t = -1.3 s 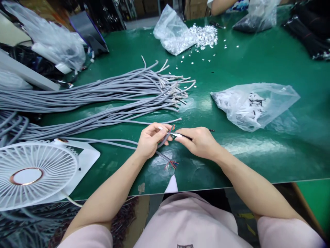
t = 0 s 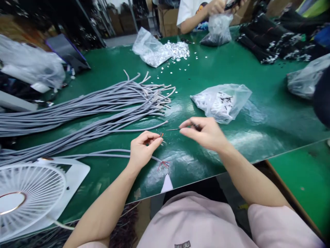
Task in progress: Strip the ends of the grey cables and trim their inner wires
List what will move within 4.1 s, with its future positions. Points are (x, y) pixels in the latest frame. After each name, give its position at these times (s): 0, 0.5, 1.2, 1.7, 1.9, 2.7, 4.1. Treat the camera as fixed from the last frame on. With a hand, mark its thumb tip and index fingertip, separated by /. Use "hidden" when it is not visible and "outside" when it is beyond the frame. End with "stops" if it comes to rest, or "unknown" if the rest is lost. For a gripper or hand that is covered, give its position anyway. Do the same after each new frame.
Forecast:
black thread snips: (196, 127) (168, 127) (168, 126) (164, 131) (168, 122) (167, 135) (164, 146)
grey cable with stripped end: (114, 151) (111, 149) (113, 148) (118, 148) (125, 148) (106, 150) (88, 151)
left hand: (161, 139)/(159, 138) (159, 138)/(157, 138) (154, 137)/(156, 142) (163, 142)/(160, 143) (159, 139)/(157, 126) (160, 139)/(159, 137) (153, 149)/(158, 138)
right hand: (183, 127)/(183, 128) (159, 134)/(159, 137) (161, 135)/(162, 137) (162, 136)/(161, 139) (161, 132)/(163, 133) (163, 137)/(162, 138) (159, 151)/(157, 148)

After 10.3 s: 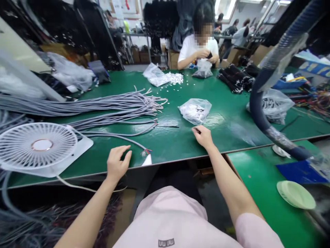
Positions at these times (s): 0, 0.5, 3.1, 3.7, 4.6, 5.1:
black thread snips: (197, 130) (170, 127) (145, 118) (137, 107) hidden hidden
left hand: (130, 150)/(131, 145) (131, 148)/(131, 141) outside (123, 118)/(122, 115) (123, 123)/(124, 119) (123, 117)/(124, 115)
right hand: (193, 129)/(191, 129) (174, 130)/(172, 128) (144, 122)/(143, 122) (136, 109)/(134, 108) (128, 100)/(129, 101) (133, 91)/(134, 93)

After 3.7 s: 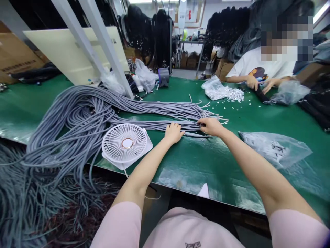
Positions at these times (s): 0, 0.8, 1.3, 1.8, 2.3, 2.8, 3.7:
black thread snips: (202, 125) hidden hidden hidden (277, 178) (185, 193) (132, 209)
left hand: (185, 132)/(182, 127) (182, 136)/(182, 131) (181, 128)/(182, 126) (183, 127)/(182, 126) (190, 139)/(188, 135) (178, 176)/(188, 170) (119, 198)/(131, 185)
right hand: (202, 127)/(197, 123) (194, 114)/(191, 114) (195, 104)/(194, 105) unknown

